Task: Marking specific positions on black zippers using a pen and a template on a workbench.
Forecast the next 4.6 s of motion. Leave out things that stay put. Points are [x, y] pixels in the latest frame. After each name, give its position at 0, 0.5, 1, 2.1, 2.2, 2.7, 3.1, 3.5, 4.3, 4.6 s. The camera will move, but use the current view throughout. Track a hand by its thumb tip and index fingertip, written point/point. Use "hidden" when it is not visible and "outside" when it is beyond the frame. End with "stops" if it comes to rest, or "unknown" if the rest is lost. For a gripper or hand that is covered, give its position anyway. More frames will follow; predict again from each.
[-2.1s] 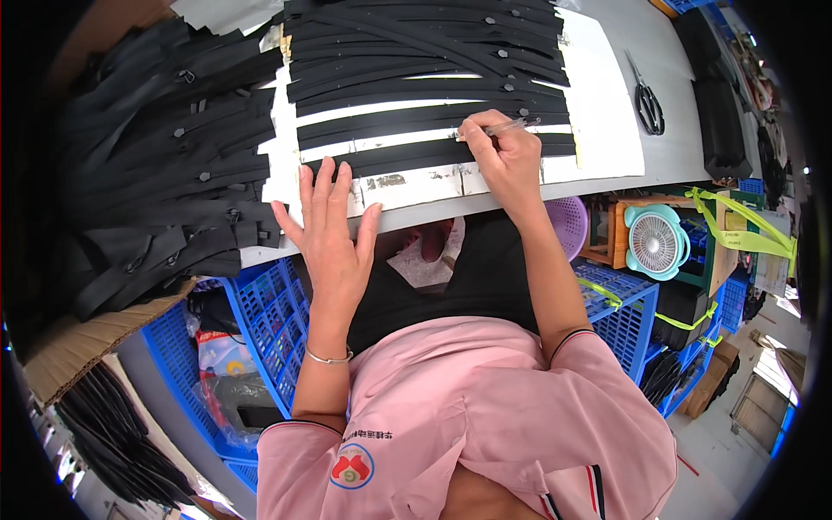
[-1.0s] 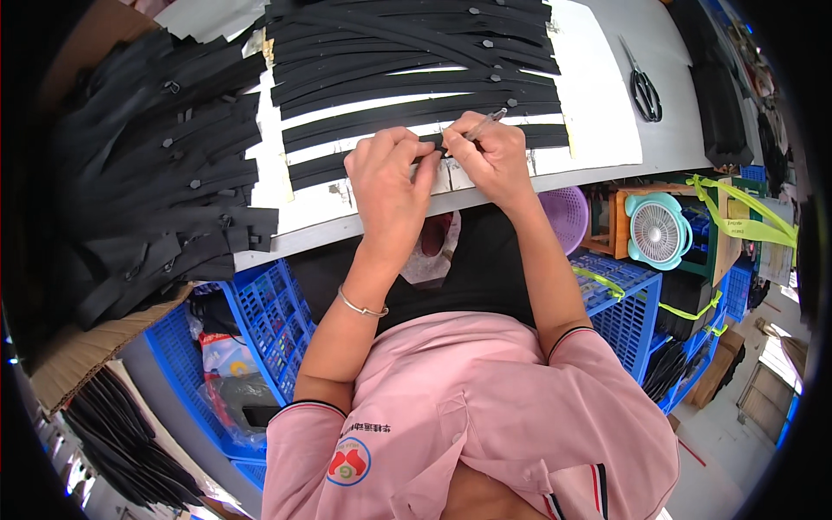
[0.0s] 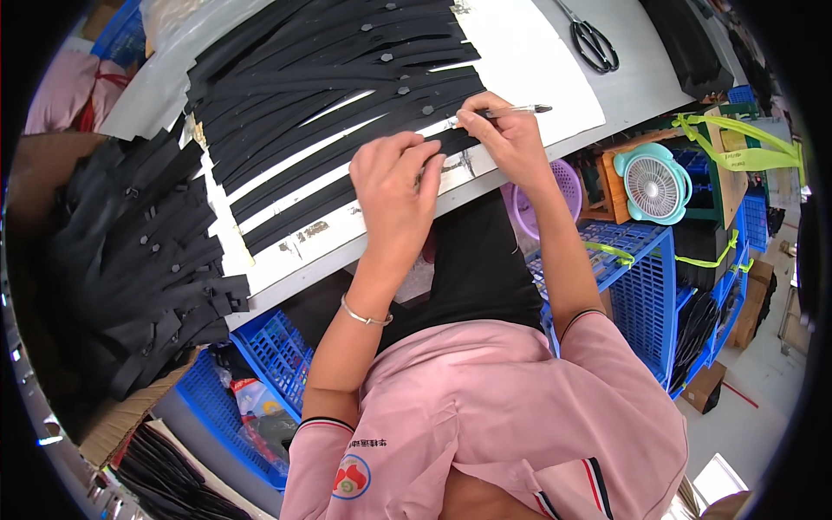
clear ballpoint pen: [502, 113] [490, 122] [481, 125] [535, 116] [535, 115] [526, 103] [522, 99] [518, 96] [475, 144] [455, 210]
bunch of black zippers: [325, 75] [325, 75] [325, 75] [286, 8] [269, 34] stops
black zipper: hidden hidden hidden hidden hidden [156, 344] [156, 344] [160, 345] [296, 230] [298, 233]
left hand: [434, 162]/[431, 152] [442, 157]/[439, 146] [440, 157]/[435, 146] [359, 25]/outside [367, 45]/[333, 10] [231, 336]/[207, 300] [211, 318]/[199, 296] [224, 266]/[219, 255] [423, 174]/[422, 146] [367, 207]/[363, 176]
right hand: [462, 116]/[464, 121] [454, 120]/[459, 122] [456, 134]/[460, 137] [489, 114]/[486, 118] [491, 113]/[488, 116] [491, 100]/[488, 104] [487, 98]/[484, 100] [478, 96]/[475, 99] [453, 144]/[446, 122] [427, 190]/[422, 174]

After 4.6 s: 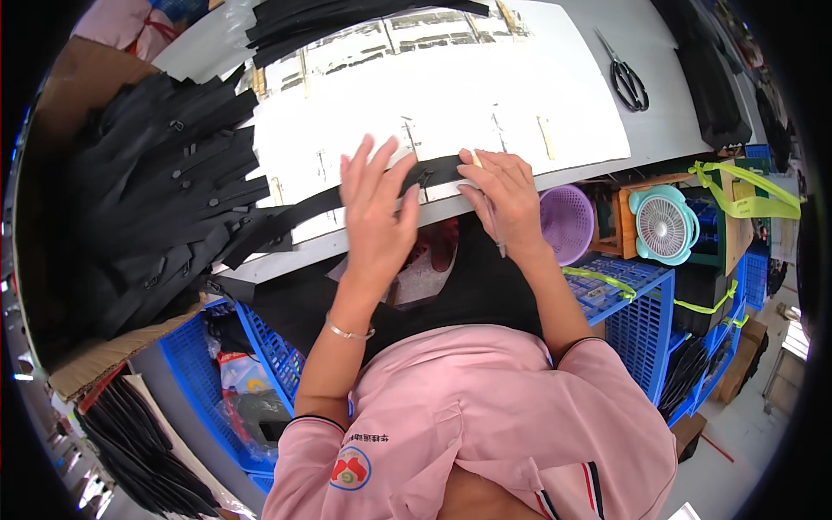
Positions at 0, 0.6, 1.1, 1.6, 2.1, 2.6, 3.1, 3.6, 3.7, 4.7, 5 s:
clear ballpoint pen: [490, 208] [531, 173] [550, 196] [562, 184] [373, 160] [367, 164] [357, 180] [466, 137] [462, 137] [497, 140] [549, 119]
black zipper: [345, 196] [409, 171] stops
left hand: [410, 189]/[413, 159] [409, 168]/[410, 142] [387, 213]/[358, 173] [373, 224]/[343, 186] [375, 221]/[327, 190] [374, 223]/[324, 191] [370, 225]/[324, 192] [390, 223]/[342, 183] [418, 224]/[384, 177] [424, 221]/[400, 179] [426, 218]/[401, 178]
right hand: [466, 185]/[466, 168] [511, 142]/[525, 126] [540, 157]/[540, 141] [537, 149]/[537, 129] [338, 171]/[342, 169] [336, 173]/[341, 171] [339, 190]/[345, 190] [429, 139]/[431, 145] [427, 138]/[429, 144] [461, 151]/[458, 160] [517, 118]/[510, 123]

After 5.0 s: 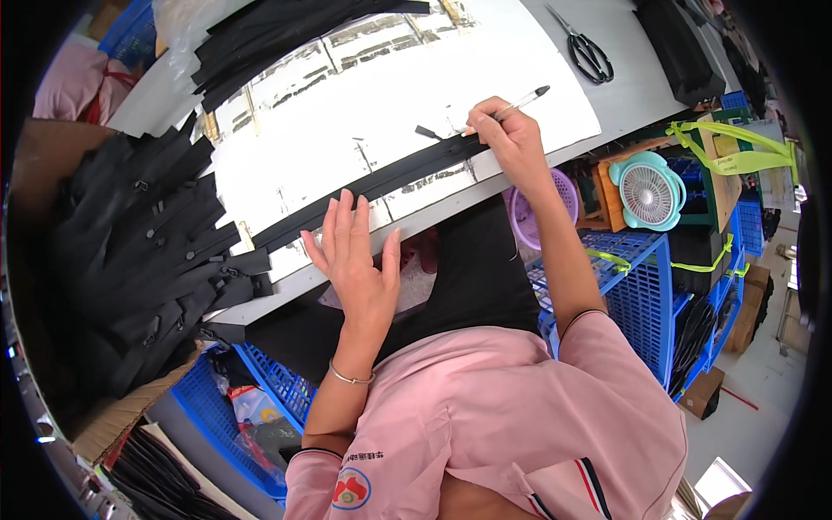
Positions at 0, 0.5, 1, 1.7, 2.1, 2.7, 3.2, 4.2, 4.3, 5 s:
clear ballpoint pen: [507, 110] [488, 117] [491, 123] [537, 117] [533, 111] [530, 110] [478, 158] [529, 175] [528, 174] [323, 185]
black zipper: [372, 185] [372, 185] [372, 185] [374, 174] [353, 122] stops
black zipper: hidden hidden hidden [156, 277] [156, 277] [197, 249] [325, 202] [367, 186] stops
left hand: [396, 235]/[364, 200] [448, 157]/[445, 144] [448, 158]/[445, 145] [442, 180]/[427, 153] [375, 187]/[372, 152] [295, 193]/[289, 184] [442, 143]/[445, 126] [357, 253]/[302, 218] [359, 252]/[301, 217] [360, 252]/[289, 225]
right hand: [472, 115]/[467, 122] [460, 121]/[460, 125] [464, 128]/[463, 135] [505, 117]/[499, 124] [502, 109]/[495, 115] [497, 109]/[490, 113] [465, 157]/[467, 135] [501, 150]/[497, 118] [489, 149]/[482, 118] [298, 205]/[300, 198]

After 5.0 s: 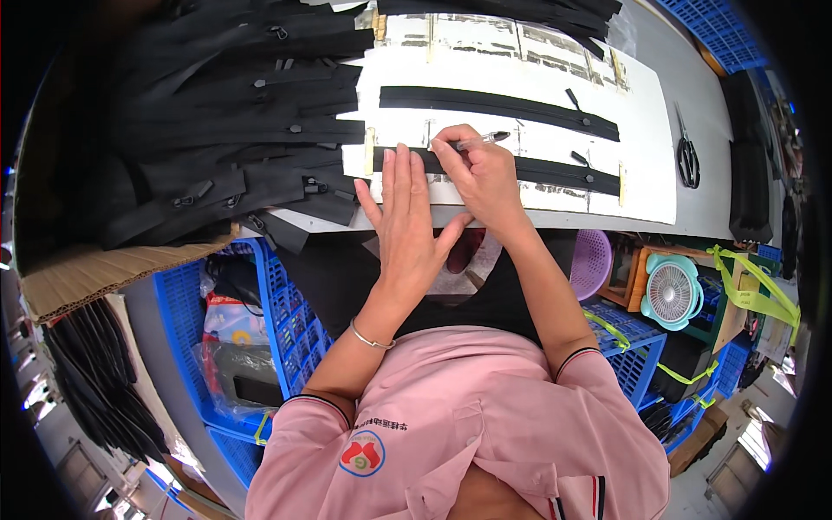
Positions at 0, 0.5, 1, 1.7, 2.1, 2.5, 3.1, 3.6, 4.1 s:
clear ballpoint pen: [471, 142] [461, 148] [495, 148] [548, 152] [540, 159] [645, 173] [631, 166] [610, 162] [599, 163]
left hand: [459, 219]/[415, 157] [457, 218]/[410, 153] [458, 220]/[408, 156] [516, 226]/[505, 170] [514, 225]/[504, 172] [506, 222]/[499, 171] [571, 194]/[581, 158] [567, 181]/[572, 169] [567, 181]/[572, 170]
right hand: [438, 145]/[438, 140] [434, 155]/[436, 153] [458, 162]/[457, 165] [524, 148]/[523, 149] [523, 160]/[519, 163] [616, 163]/[606, 165] [608, 158]/[598, 160] [592, 157]/[587, 162] [590, 158]/[585, 158]

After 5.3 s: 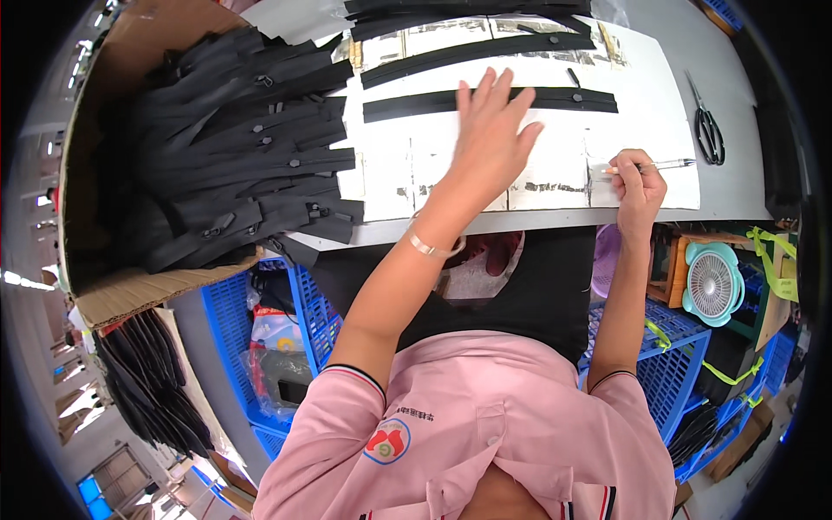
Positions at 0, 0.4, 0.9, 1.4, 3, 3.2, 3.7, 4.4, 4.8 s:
clear ballpoint pen: [647, 165] [651, 163] [619, 174] [632, 230] [452, 144] [441, 151] [557, 134] [542, 142] [545, 149]
black zipper: [247, 169] [242, 176] [433, 174] [502, 158] [496, 161] stops
left hand: [534, 131]/[529, 95] [319, 174]/[328, 149] [533, 175]/[534, 145] [498, 210]/[484, 161] [447, 210]/[409, 168] [443, 211]/[408, 169] [452, 211]/[412, 162] [510, 218]/[493, 172] [506, 216]/[491, 172]
right hand: [621, 157]/[613, 160] [622, 154]/[615, 157] [596, 165]/[598, 143] [619, 193]/[623, 169] [424, 162]/[429, 159] [418, 170]/[426, 167] [523, 136]/[521, 143] [515, 147]/[513, 148] [522, 159]/[521, 164]

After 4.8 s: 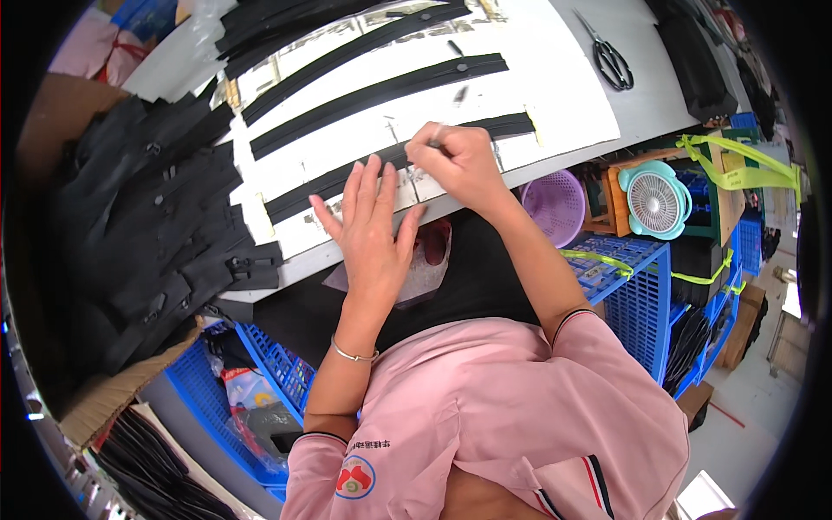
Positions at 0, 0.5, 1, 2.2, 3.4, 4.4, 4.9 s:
clear ballpoint pen: [439, 130] [520, 98] [510, 104] [555, 105] [542, 130] [543, 181] [550, 174]
black zipper: [397, 156] [397, 156] [397, 156] [375, 95] stops
black zipper: hidden hidden hidden hidden [361, 151] [393, 151] [387, 163]
left hand: [419, 210]/[391, 171] [460, 166]/[450, 142] [474, 142]/[470, 131] [438, 124]/[421, 95] [450, 162]/[463, 149] [422, 196]/[412, 153] [354, 225]/[319, 193]
right hand: [418, 148]/[419, 153] [492, 107]/[487, 110] [484, 107]/[484, 111] [522, 105]/[514, 106] [499, 115]/[498, 96] [520, 149]/[520, 125] [527, 145]/[524, 123]

